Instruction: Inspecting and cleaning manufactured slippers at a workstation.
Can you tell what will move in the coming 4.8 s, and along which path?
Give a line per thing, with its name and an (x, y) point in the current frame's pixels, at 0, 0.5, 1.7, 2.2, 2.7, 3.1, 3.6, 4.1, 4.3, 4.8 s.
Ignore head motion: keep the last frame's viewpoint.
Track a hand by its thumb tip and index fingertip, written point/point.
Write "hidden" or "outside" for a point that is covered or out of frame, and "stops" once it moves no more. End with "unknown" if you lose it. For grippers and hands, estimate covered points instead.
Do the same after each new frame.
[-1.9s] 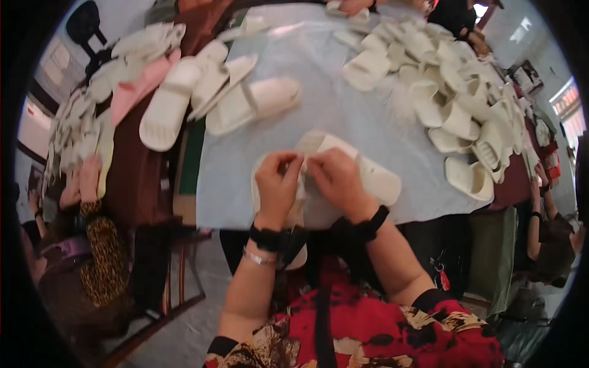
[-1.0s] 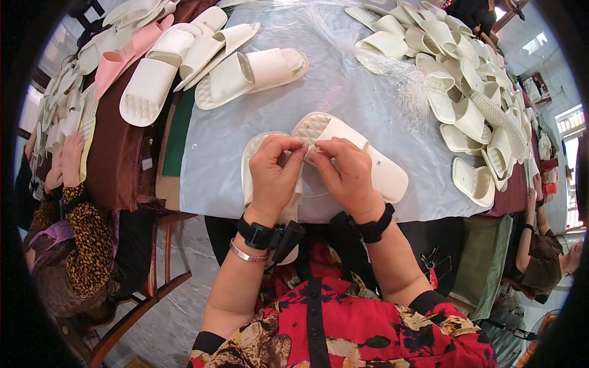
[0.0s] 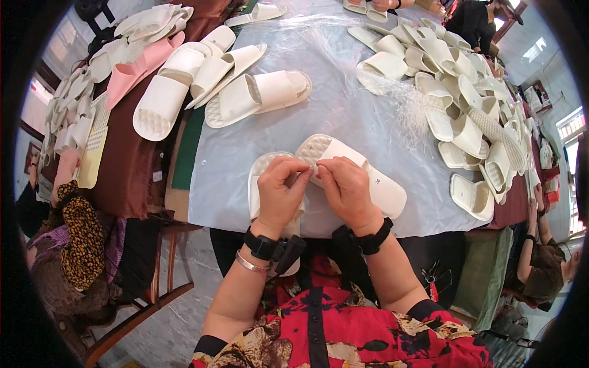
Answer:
thin clear plastic tie: (314, 167) (309, 170) (302, 168) (300, 168) (300, 167) (299, 168) (298, 166) (296, 164) (295, 165) (298, 158)
left hand: (308, 171)/(305, 168) (303, 175)/(303, 171) (294, 171)/(295, 169) (296, 171)/(296, 169) (298, 171)/(297, 170) (297, 173)/(296, 172) (294, 167)/(292, 169) (291, 168)/(290, 167) (289, 165)/(288, 164) (281, 155)/(281, 153)
right hand: (321, 171)/(321, 167) (313, 175)/(313, 173) (306, 175)/(315, 176) (305, 175)/(314, 176) (306, 172)/(314, 172) (303, 174)/(311, 171) (307, 178)/(311, 173) (306, 180)/(308, 174) (305, 182)/(308, 177) (310, 174)/(318, 170)

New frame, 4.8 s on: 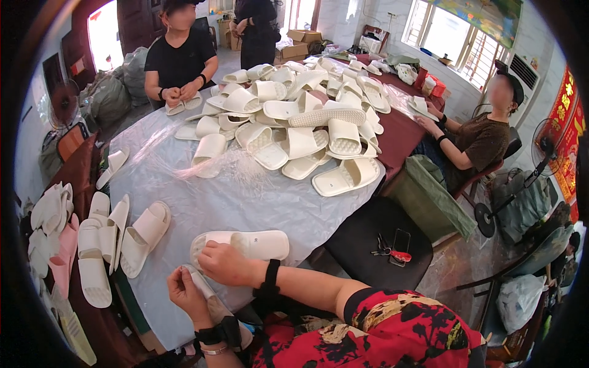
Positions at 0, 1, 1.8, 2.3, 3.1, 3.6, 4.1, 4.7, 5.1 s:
white slide slipper: (240, 247) (217, 248) (200, 167) hidden hidden hidden hidden hidden hidden
white slide slipper: (213, 305) (213, 305) (209, 290) hidden hidden hidden hidden hidden hidden
white slide slipper: (140, 247) (140, 247) (140, 247) (140, 247) (140, 247) (140, 247) (152, 233) (196, 273) (199, 277)
white slide slipper: (151, 226) (151, 226) (151, 226) (151, 226) (151, 226) (151, 226) (163, 215) (215, 259) (219, 262)
left hand: (182, 271)/(182, 269) (171, 293)/(169, 291) (177, 297)/(176, 297) (180, 297)/(178, 297) (178, 306)/(175, 304) (154, 288)/(139, 283) (152, 248)/(138, 244) (183, 290)/(172, 281) (187, 296)/(176, 289)
right hand: (206, 270)/(207, 263) (241, 242)/(243, 231) (237, 152)/(238, 139) (336, 105)/(337, 99) (258, 271)/(249, 255) (254, 277)/(245, 258) (252, 277)/(244, 258) (254, 277)/(247, 256) (245, 273)/(242, 261)

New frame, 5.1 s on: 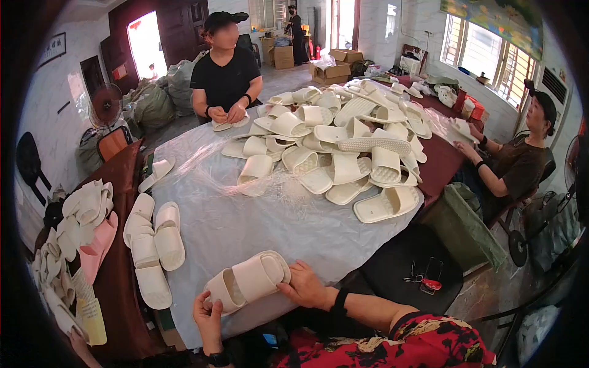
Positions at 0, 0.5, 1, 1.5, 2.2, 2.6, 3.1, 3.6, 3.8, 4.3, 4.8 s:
white slide slipper: (235, 287) (229, 291) (223, 294) (232, 277) (245, 282) stops
white slide slipper: (258, 276) (253, 283) (309, 248) (273, 305) (211, 309) (210, 301) (210, 302) (212, 300) (211, 299) (210, 302) (205, 304)
left hand: (218, 302)/(209, 294) (227, 306)/(208, 291) (215, 300)/(189, 283) (249, 312)/(244, 292) (218, 316)/(190, 309) (223, 307)/(196, 295) stops
right hand: (280, 288)/(278, 276) (270, 297)/(274, 290) (318, 237)/(324, 240) (293, 283)/(297, 282) (281, 304)/(273, 284) (292, 283)/(280, 270) (304, 261)/(303, 259) (333, 233)/(334, 231) (318, 245)/(322, 240) (303, 262)/(307, 261) (282, 244)/(287, 239)

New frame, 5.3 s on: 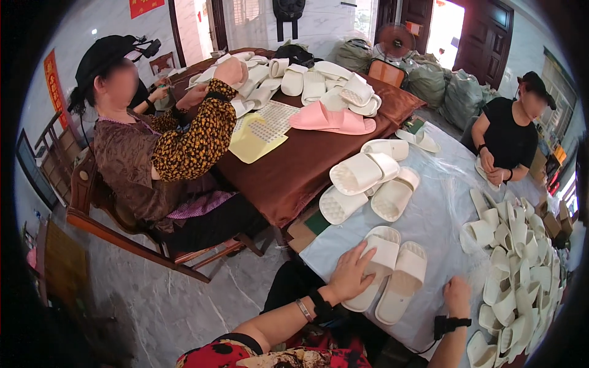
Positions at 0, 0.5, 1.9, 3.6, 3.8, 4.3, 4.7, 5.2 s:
white slide slipper: (402, 282) (406, 279) (432, 284) (432, 284) (432, 284) (425, 281) (422, 286) (422, 285)
white slide slipper: (372, 269) (375, 268) (376, 290) (391, 299) stops
thin clear plastic tie: hidden hidden (382, 282) (401, 280) (409, 281) (418, 266) (414, 267) (406, 260)
left hand: (374, 275)/(375, 248) (375, 273)/(377, 247) (375, 279)/(376, 277) (390, 249)/(390, 241) (408, 247)/(406, 241) (416, 247)/(412, 247) (404, 254)/(402, 251) (398, 238)/(396, 237)
right hand: (449, 286)/(450, 287) (388, 314)/(391, 314) (381, 298)/(385, 296) (417, 311)/(416, 320) (415, 310)/(414, 319) (417, 294)/(417, 297) (416, 290)/(417, 290) (414, 288)/(416, 288)

